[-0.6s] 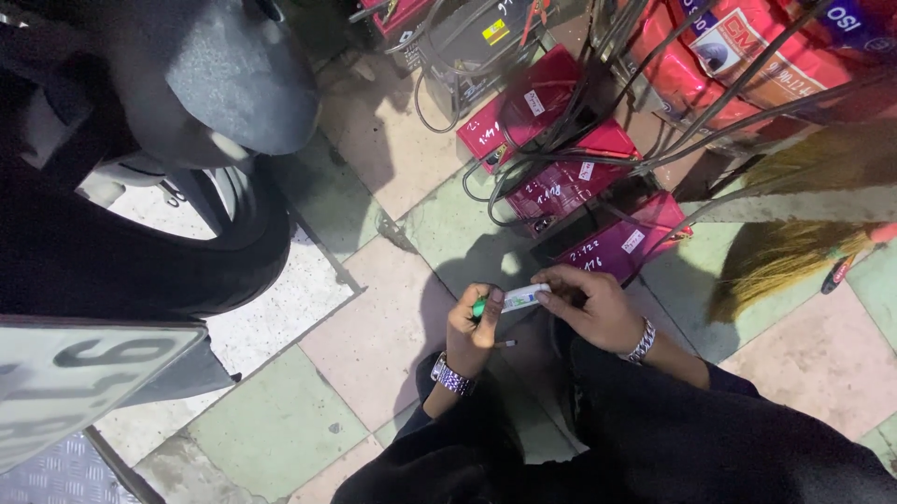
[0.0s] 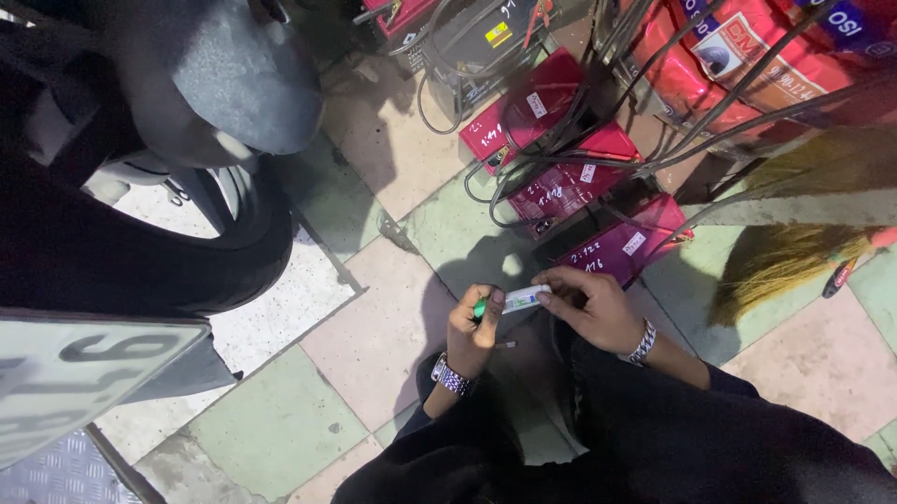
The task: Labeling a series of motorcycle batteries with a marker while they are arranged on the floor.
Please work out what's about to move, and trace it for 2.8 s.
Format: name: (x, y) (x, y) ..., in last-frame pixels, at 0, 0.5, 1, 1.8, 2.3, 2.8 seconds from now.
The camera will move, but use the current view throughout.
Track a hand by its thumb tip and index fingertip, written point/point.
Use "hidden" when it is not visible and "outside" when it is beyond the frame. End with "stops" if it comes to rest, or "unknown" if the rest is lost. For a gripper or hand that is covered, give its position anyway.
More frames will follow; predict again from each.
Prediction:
white marker with green cap: (513, 300) (515, 301) (515, 299) (515, 299) (539, 273) (554, 163)
left hand: (500, 294)/(502, 303) (498, 297)/(499, 306) (500, 295)/(504, 303) (501, 296)/(504, 303) (508, 299)/(505, 284) (519, 293)/(512, 291)
right hand: (541, 297)/(537, 283) (541, 297)/(534, 285) (542, 297)/(535, 284) (543, 297)/(536, 284) (562, 281)/(559, 255) (555, 189)/(575, 160)

